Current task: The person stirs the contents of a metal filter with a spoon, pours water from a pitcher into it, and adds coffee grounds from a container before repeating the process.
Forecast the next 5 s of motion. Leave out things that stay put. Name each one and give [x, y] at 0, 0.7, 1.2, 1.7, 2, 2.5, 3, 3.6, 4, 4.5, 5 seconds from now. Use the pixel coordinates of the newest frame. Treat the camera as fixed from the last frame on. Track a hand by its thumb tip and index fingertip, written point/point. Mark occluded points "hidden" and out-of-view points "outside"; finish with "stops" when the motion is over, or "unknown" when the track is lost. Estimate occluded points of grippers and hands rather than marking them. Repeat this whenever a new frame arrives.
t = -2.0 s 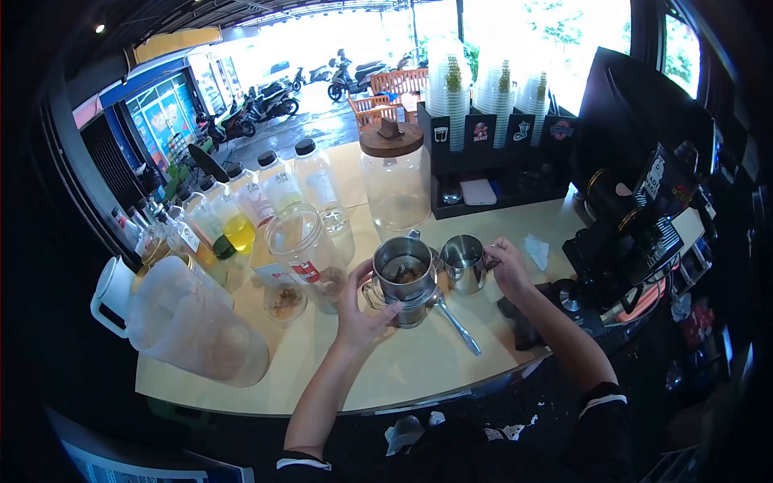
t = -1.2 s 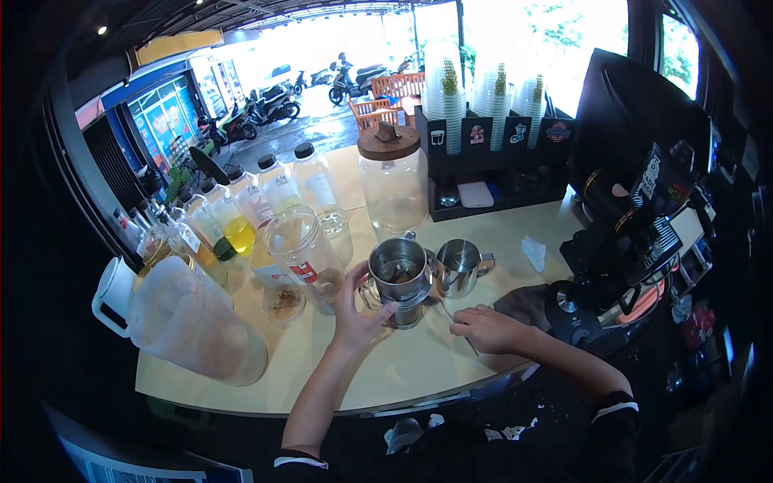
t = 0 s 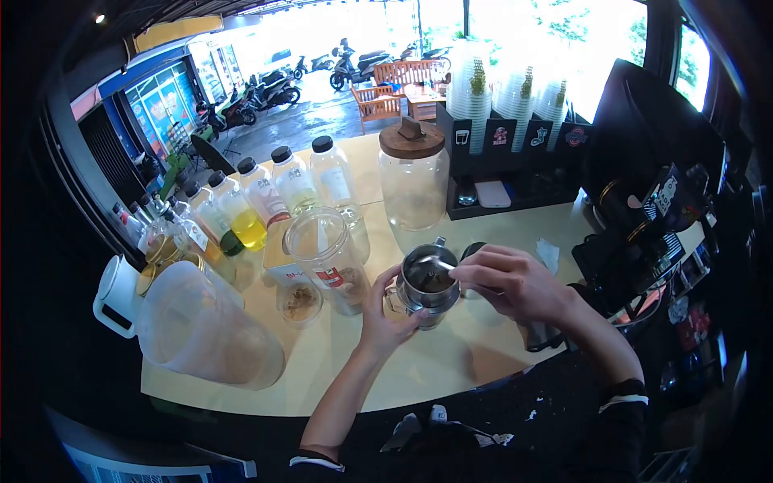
metal spoon: [447, 267] [444, 273] [451, 285] [458, 284] [461, 281] [474, 281] [480, 273] [483, 265] [491, 257] [494, 258] [488, 260]
left hand: [431, 308]/[400, 263] [432, 307]/[402, 261] [452, 294]/[417, 254] [446, 294]/[415, 241] [436, 299]/[417, 238] [429, 304]/[431, 234] [428, 306]/[437, 237] [429, 306]/[434, 233] [428, 306]/[434, 233] [431, 307]/[438, 235] [440, 308]/[445, 238]
right hand: [467, 292]/[459, 278] [466, 298]/[457, 282] [473, 308]/[463, 292] [476, 296]/[470, 279] [483, 292]/[470, 279] [484, 294]/[472, 284] [488, 276]/[479, 272] [488, 251]/[472, 263] [493, 251]/[478, 258] [499, 241]/[482, 250] [488, 242]/[473, 252]

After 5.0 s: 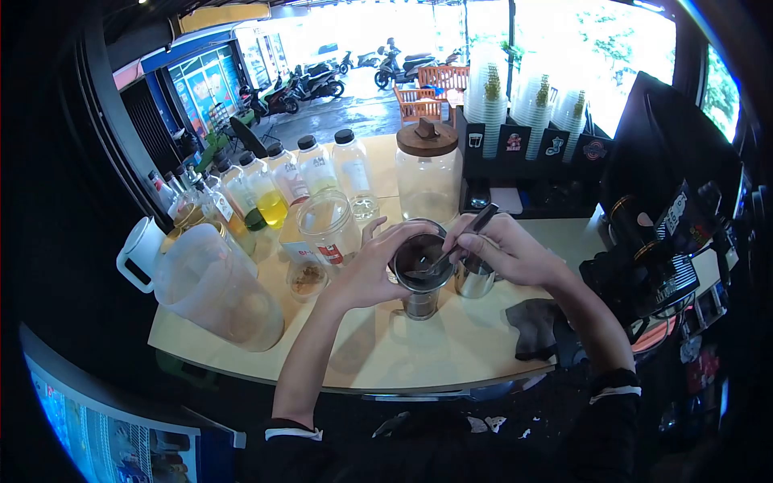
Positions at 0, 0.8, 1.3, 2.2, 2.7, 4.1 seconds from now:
metal spoon: [457, 245] [457, 240] [461, 234] [466, 233] [462, 239] [438, 239]
left hand: [421, 293]/[431, 226] [416, 291]/[429, 226] [417, 290]/[432, 226] [423, 283]/[419, 222] [422, 282]/[413, 222] [420, 243]/[424, 228]
right hand: [462, 231]/[451, 240] [458, 228]/[452, 235] [455, 229]/[450, 240] [464, 224]/[461, 230] [462, 232]/[462, 235] [435, 250]/[431, 229]

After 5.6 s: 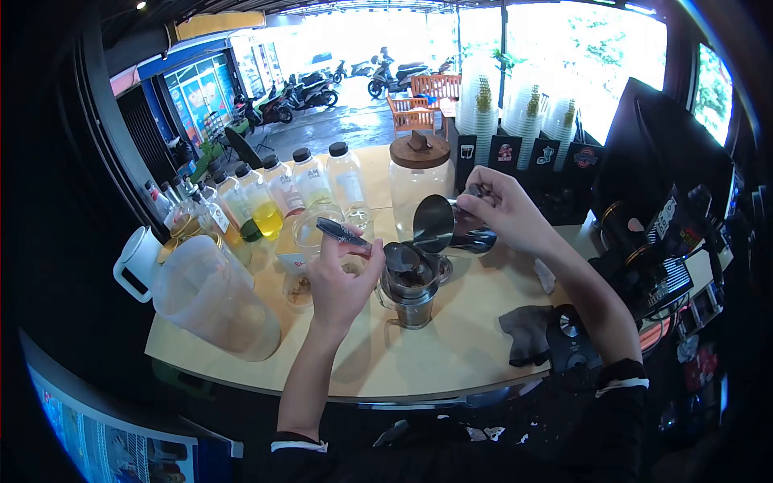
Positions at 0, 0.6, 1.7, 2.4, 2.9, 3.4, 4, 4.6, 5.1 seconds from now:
small steel pitcher: [453, 225] [440, 225] [442, 219] [440, 228] [443, 238] [468, 227] [483, 272] [482, 282] [482, 284]
metal spoon: [366, 244] [365, 245] [345, 250] [344, 250] [342, 251] [358, 249] [378, 260] [398, 267] [429, 250]
left hand: [381, 239]/[357, 229] [376, 241]/[353, 227] [357, 242]/[333, 233] [357, 243]/[333, 234] [356, 245]/[331, 235] [372, 246]/[358, 241] [391, 255]/[390, 248] [404, 261]/[407, 252] [426, 266]/[435, 248]
right hand: [458, 194]/[470, 198] [438, 199]/[456, 196] [440, 194]/[461, 190] [437, 203]/[459, 199] [442, 215]/[466, 208] [474, 202]/[490, 203] [500, 250]/[504, 254] [505, 266]/[505, 272] [446, 277]/[434, 252]

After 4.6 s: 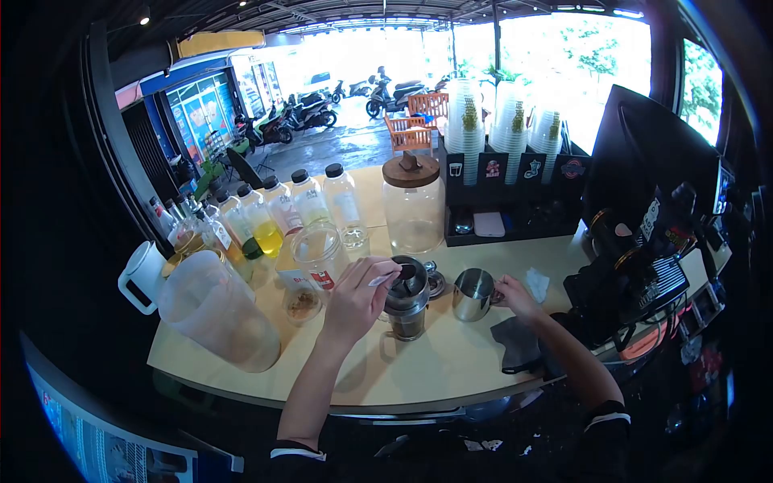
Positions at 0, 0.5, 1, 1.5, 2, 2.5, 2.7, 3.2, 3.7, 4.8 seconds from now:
metal coffee filter: [406, 285] [406, 285] [400, 283] [400, 275] [400, 275] [395, 278] [395, 279] [399, 282] [393, 266] [399, 282]
metal spoon: [386, 278] [413, 261] [418, 280] [413, 282] [420, 274] [432, 274] [435, 272] [438, 270] [482, 253] [443, 323]
left hand: [392, 273]/[394, 264] [413, 277]/[420, 260] [423, 303]/[388, 262] [423, 291]/[391, 254] [414, 298]/[396, 249] [401, 303]/[397, 248] [401, 303]/[397, 249] [402, 304]/[403, 252] [405, 291]/[385, 235] [411, 299]/[387, 254]
right hand: [495, 278]/[496, 283] [428, 285]/[414, 261] [435, 295]/[429, 282] [429, 314]/[423, 298] [435, 302]/[434, 290] [454, 264]/[441, 260] [454, 255]/[441, 255] [453, 250]/[441, 257] [535, 238]/[521, 229] [456, 357]/[448, 344]

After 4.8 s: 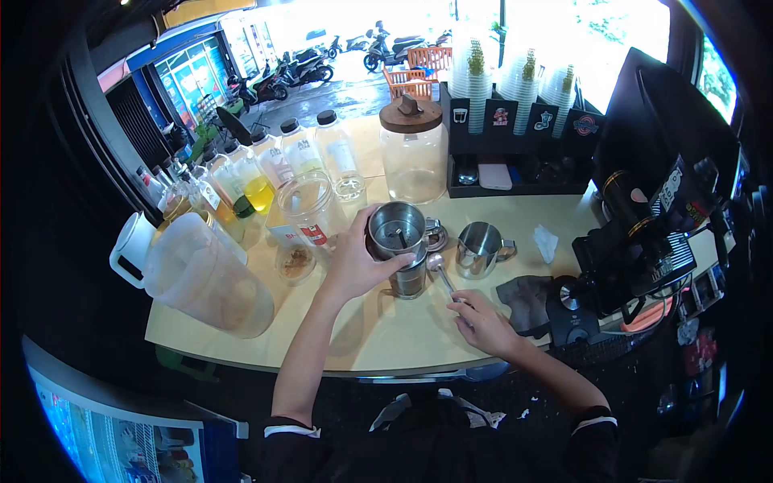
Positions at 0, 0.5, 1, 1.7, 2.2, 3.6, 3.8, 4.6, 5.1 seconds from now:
metal spoon: [446, 281] [445, 282] [453, 296] stops
clear coffee grounds jar with red label: [314, 220] [314, 220] [316, 227] [315, 262] [326, 271] [341, 245] [341, 243] [336, 237] [334, 236]
white plastic spoon: hidden hidden hidden hidden hidden [339, 268] [342, 260] [439, 216] [440, 219]
left hand: [412, 255]/[385, 204] [417, 263]/[388, 204] [322, 232]/[272, 212] [352, 274]/[297, 232] [351, 271]/[302, 238] [351, 270]/[301, 233] [351, 271]/[303, 231] [360, 271]/[317, 230] [360, 271]/[315, 229]
right hand: [460, 319]/[452, 305] [455, 322]/[450, 306] [423, 305]/[420, 291] [316, 276]/[314, 269] [324, 291]/[324, 280] [384, 263]/[371, 264] [388, 256]/[379, 257] [470, 223]/[467, 215] [470, 223]/[469, 216]

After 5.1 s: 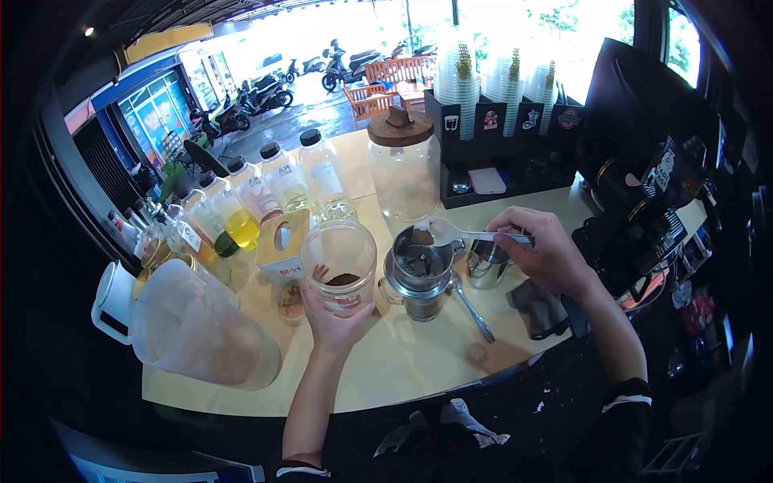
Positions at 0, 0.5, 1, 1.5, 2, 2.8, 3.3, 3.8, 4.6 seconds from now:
small steel pitcher: [487, 262] [487, 262] [487, 262] [487, 262] [487, 262] [487, 262] [496, 260] [522, 234] [467, 210]
clear coffee grounds jar with red label: [339, 267] [341, 267] [341, 266] [344, 265] [343, 266] [324, 263] stops
white plastic spoon: [466, 234] [470, 235] [465, 255] [439, 234] hidden hidden hidden hidden hidden
left hand: [374, 301]/[317, 261] [374, 301]/[318, 261] [373, 302]/[319, 262] [374, 302]/[321, 265] [369, 304]/[315, 261] [374, 303]/[329, 272] [441, 276]/[406, 232] [436, 286]/[399, 237] [433, 290]/[396, 242]
right hand: [499, 234]/[496, 227] [503, 236]/[499, 228] [502, 256]/[495, 248] [485, 234]/[478, 226] [362, 256]/[355, 245] [519, 242]/[517, 232] [514, 250]/[513, 255] [537, 212]/[538, 218] [462, 183]/[483, 175]

